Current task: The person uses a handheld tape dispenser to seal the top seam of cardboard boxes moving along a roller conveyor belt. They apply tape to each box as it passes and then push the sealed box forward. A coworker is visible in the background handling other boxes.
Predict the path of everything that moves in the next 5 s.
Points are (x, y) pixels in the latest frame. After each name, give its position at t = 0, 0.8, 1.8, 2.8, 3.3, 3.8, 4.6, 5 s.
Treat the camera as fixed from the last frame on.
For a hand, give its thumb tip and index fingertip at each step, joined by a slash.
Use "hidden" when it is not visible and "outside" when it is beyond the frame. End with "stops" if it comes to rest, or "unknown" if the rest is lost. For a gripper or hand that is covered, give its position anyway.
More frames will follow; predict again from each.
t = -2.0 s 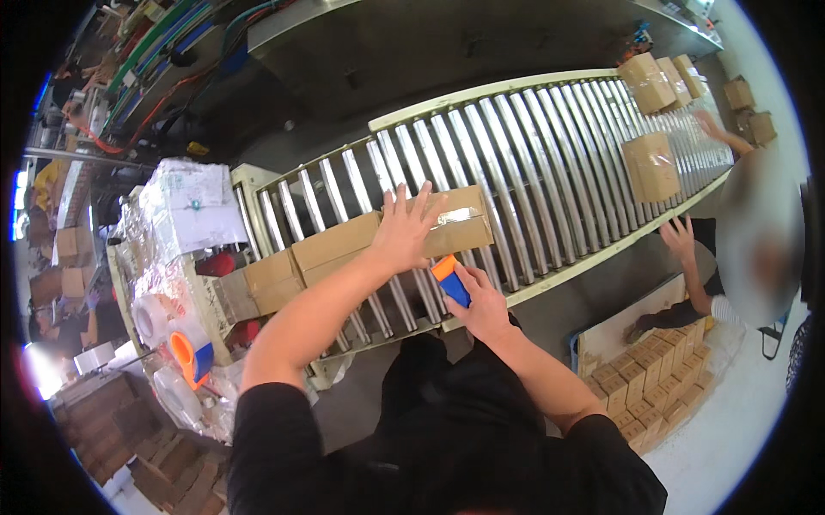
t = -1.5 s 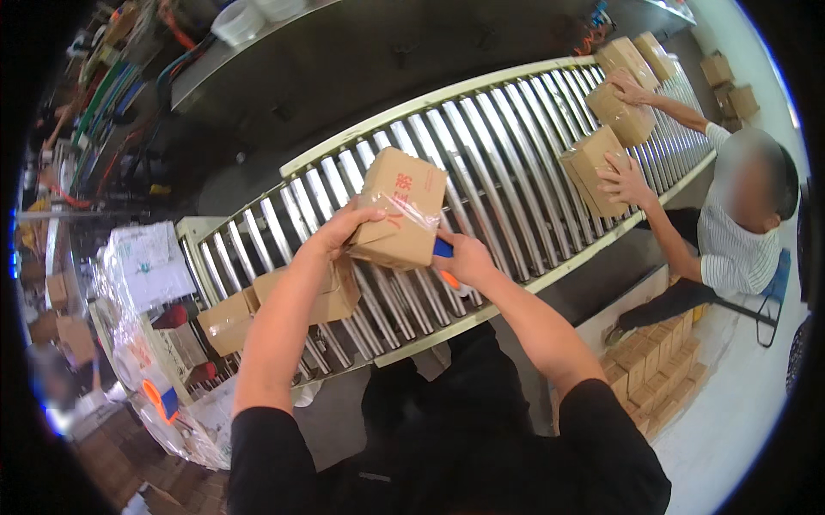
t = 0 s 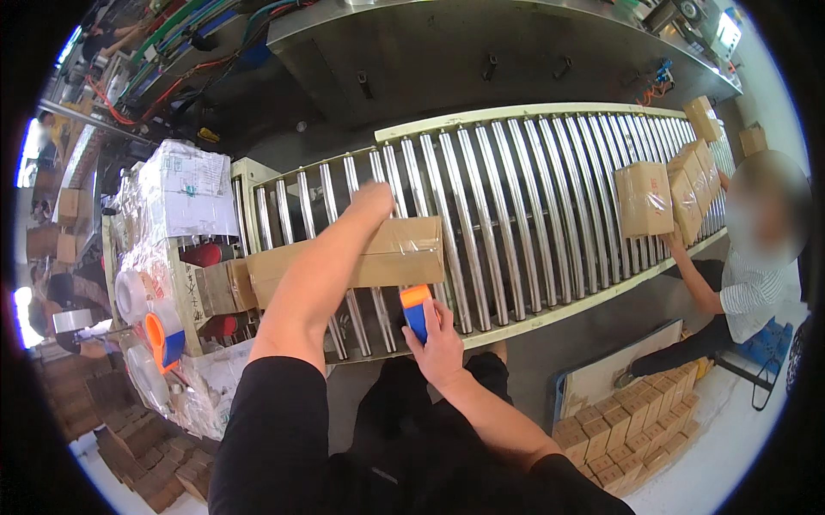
blue and orange tape dispenser: (416, 313) (514, 253) (597, 300) (437, 305) (500, 305) (602, 325) (431, 354) (450, 357)
cardboard box with red print: (397, 252) (494, 203) (723, 181) (723, 181) (723, 181) hidden hidden hidden
cardboard box with red print: (281, 273) (281, 273) (281, 273) (412, 232) (474, 222) (661, 205) (711, 193) (711, 193)
left hand: (397, 201)/(386, 190) (462, 206)/(453, 187) (588, 266)/(570, 290) (401, 271)/(416, 204) (438, 224)/(444, 224) (644, 237)/(627, 228) (409, 273)/(405, 291) (380, 221)/(380, 234)
right hand: (413, 331)/(434, 299) (504, 245)/(504, 237) (588, 322)/(610, 290) (437, 329)/(444, 295) (497, 283)/(492, 280) (612, 312)/(612, 302) (425, 377)/(446, 339) (437, 381)/(468, 344)

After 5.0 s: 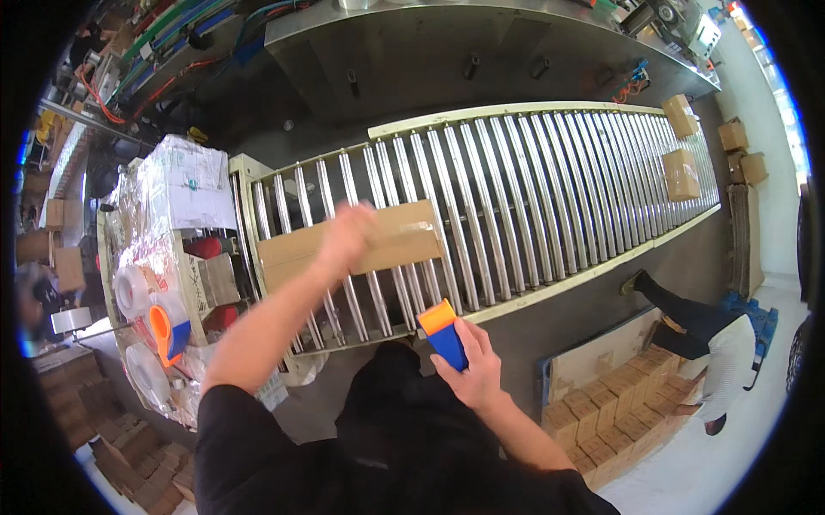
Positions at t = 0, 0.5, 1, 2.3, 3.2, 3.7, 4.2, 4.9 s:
blue and orange tape dispenser: (443, 335) (440, 327) (414, 302) (566, 291) (414, 297) (409, 288) (485, 267) (560, 270)
cardboard box with red print: (392, 237) (392, 237) (392, 237) (592, 183) (667, 171) stops
cardboard box with red print: (294, 256) (294, 256) (294, 256) (294, 256) (294, 256) (385, 226) (463, 207) (638, 185)
left hand: (368, 214)/(369, 227) (428, 306)/(423, 317) (374, 192)/(368, 193) (590, 194)/(567, 176) (382, 209)/(379, 214) (372, 268)/(391, 211) (430, 223)/(424, 208) (555, 231)/(548, 253)
right hand: (434, 359)/(459, 320) (430, 350)/(455, 315) (401, 322)/(423, 288) (576, 271)/(568, 268) (397, 328)/(417, 287) (403, 313)/(410, 282) (480, 260)/(476, 252) (553, 294)/(566, 261)

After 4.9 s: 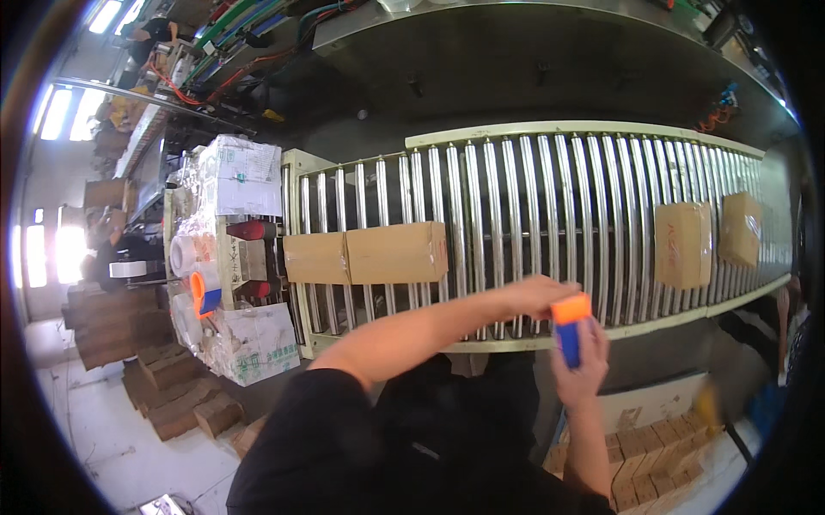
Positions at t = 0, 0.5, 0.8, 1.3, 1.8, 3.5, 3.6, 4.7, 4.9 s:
blue and orange tape dispenser: (570, 328) (421, 314) (440, 303) (479, 262) (558, 351) (656, 357) (657, 352) (387, 306) (390, 298)
cardboard box with red print: (396, 252) (396, 252) (416, 251) (428, 203) (633, 227) (768, 230) stops
cardboard box with red print: (316, 257) (316, 257) (316, 257) (316, 257) (316, 257) (737, 229) stops
left hand: (577, 283)/(569, 304) (425, 207)/(419, 208) (422, 259)/(431, 212) (406, 205)/(416, 200) (589, 253)/(574, 221) (718, 225)/(697, 224) (711, 235)/(692, 237) (379, 192)/(375, 177) (376, 275)/(392, 222)
right hand: (555, 351)/(580, 320) (408, 330)/(431, 307) (428, 322)/(448, 297) (472, 282)/(484, 256) (565, 335)/(563, 327) (677, 358)/(659, 346) (677, 354)/(661, 339) (375, 327)/(394, 298) (382, 316)/(398, 288)

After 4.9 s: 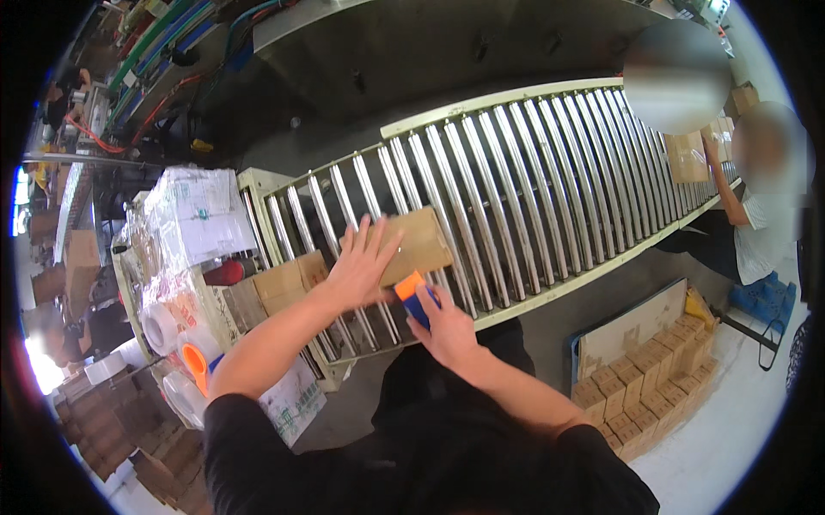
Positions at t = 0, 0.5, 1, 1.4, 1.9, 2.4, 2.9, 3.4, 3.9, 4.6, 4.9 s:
blue and orange tape dispenser: (416, 297) (458, 264) (582, 314) (598, 320) (501, 340) (338, 330) (427, 288) (512, 267) (512, 265) (536, 262) (525, 220)
cardboard box with red print: (401, 247) (417, 243) (612, 177) (670, 168) stops
cardboard box with red print: (290, 282) (290, 282) (290, 282) (290, 282) (290, 282) (290, 282) (349, 268) (490, 209) (511, 212) (544, 189) (517, 172)
left hand: (388, 280)/(394, 220) (390, 248)/(388, 225) (582, 184)/(575, 174) (629, 198)/(611, 182) (463, 297)/(484, 311) (331, 292)/(328, 295) (410, 252)/(405, 255) (485, 173)/(469, 167) (487, 174)/(479, 174) (493, 226)/(498, 161) (463, 183)/(466, 187)
right hand: (414, 319)/(423, 284) (462, 279)/(460, 256) (593, 294)/(582, 292) (606, 305)/(602, 299) (503, 367)/(506, 318) (346, 353)/(342, 308) (421, 312)/(432, 272) (506, 289)/(524, 257) (506, 282)/(521, 252) (534, 282)/(539, 252) (530, 239)/(529, 220)

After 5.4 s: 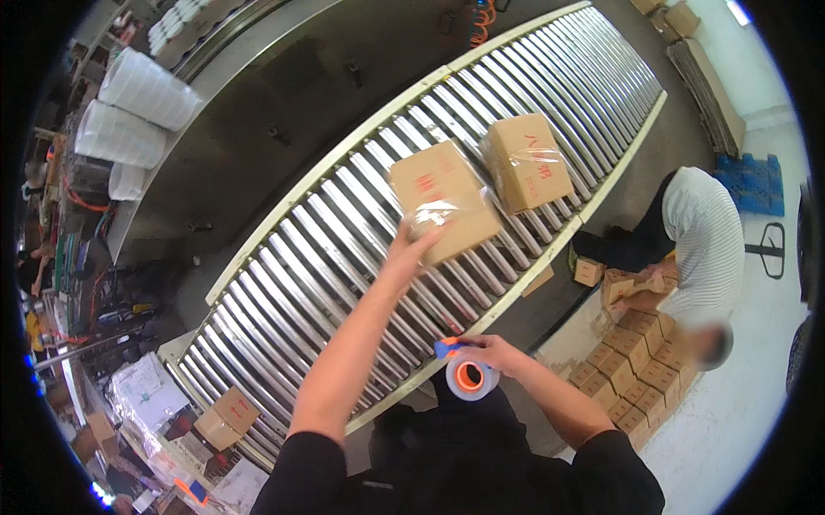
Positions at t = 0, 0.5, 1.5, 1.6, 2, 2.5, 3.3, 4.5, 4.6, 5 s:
blue and orange tape dispenser: (464, 368) (447, 358) (266, 448) (271, 445) (285, 425) (359, 407) (458, 374) (323, 424) (349, 418) (370, 411)
cardboard box with red print: (445, 202) (573, 107) stops
cardboard box with red print: (228, 417) (228, 417) (228, 417) (228, 417) (250, 394) (292, 423) (532, 135) stops
cardboard box with red print: hidden hidden (225, 424) (225, 424) (225, 424) (225, 424) (225, 424) (257, 384) (255, 379) (293, 368)
left hand: (429, 234)/(418, 219) (427, 305)/(428, 325) (228, 380)/(233, 382) (232, 373)/(234, 375) (273, 413)/(243, 378) (271, 421)/(280, 385) (438, 333)/(438, 349) (270, 405)/(249, 366) (259, 395)/(244, 352) (279, 381)/(294, 359)
right hand: (458, 351)/(454, 343) (444, 385)/(451, 345) (274, 463)/(263, 440) (277, 457)/(268, 434) (294, 439)/(283, 414) (352, 410)/(345, 387) (454, 395)/(466, 362) (328, 436)/(320, 413) (348, 427)/(341, 403) (358, 394)/(360, 387)

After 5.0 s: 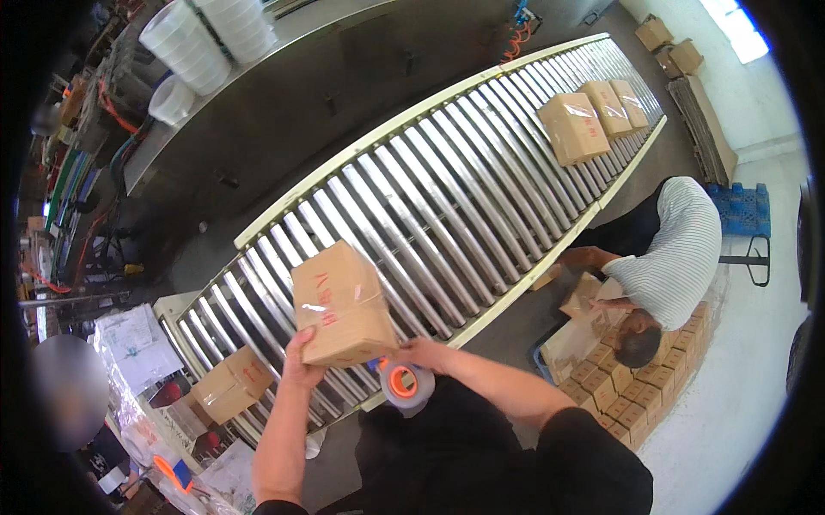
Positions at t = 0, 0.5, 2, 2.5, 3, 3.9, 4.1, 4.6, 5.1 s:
blue and orange tape dispenser: (400, 379) (507, 326) (334, 383) (358, 357) (394, 336) (340, 409) (316, 418) (310, 386) (347, 350)
cardboard box with red print: (343, 306) (565, 159) (565, 159) (565, 159) (565, 159) (565, 159) (565, 159) hidden hidden
cardboard box with red print: (233, 384) (233, 384) (233, 384) (305, 302) (322, 304) (499, 138) stops
cardboard box with red print: hidden hidden (243, 378) (243, 378) (243, 378) (243, 378) (243, 378) (257, 355) (276, 332)
left hand: (315, 327)/(329, 309) (494, 264)/(477, 288) (272, 293)/(272, 290) (304, 346)/(286, 282) (287, 328)/(304, 305) (317, 368)/(329, 375) (241, 314)/(242, 318) (278, 374)/(260, 329) (259, 351)/(270, 340)
right hand: (391, 356)/(389, 352) (500, 341)/(506, 311) (338, 402)/(341, 373) (363, 375)/(358, 343) (378, 325)/(376, 311) (352, 426)/(341, 397) (320, 433)/(316, 402) (321, 408)/(317, 377) (332, 343)/(336, 325)

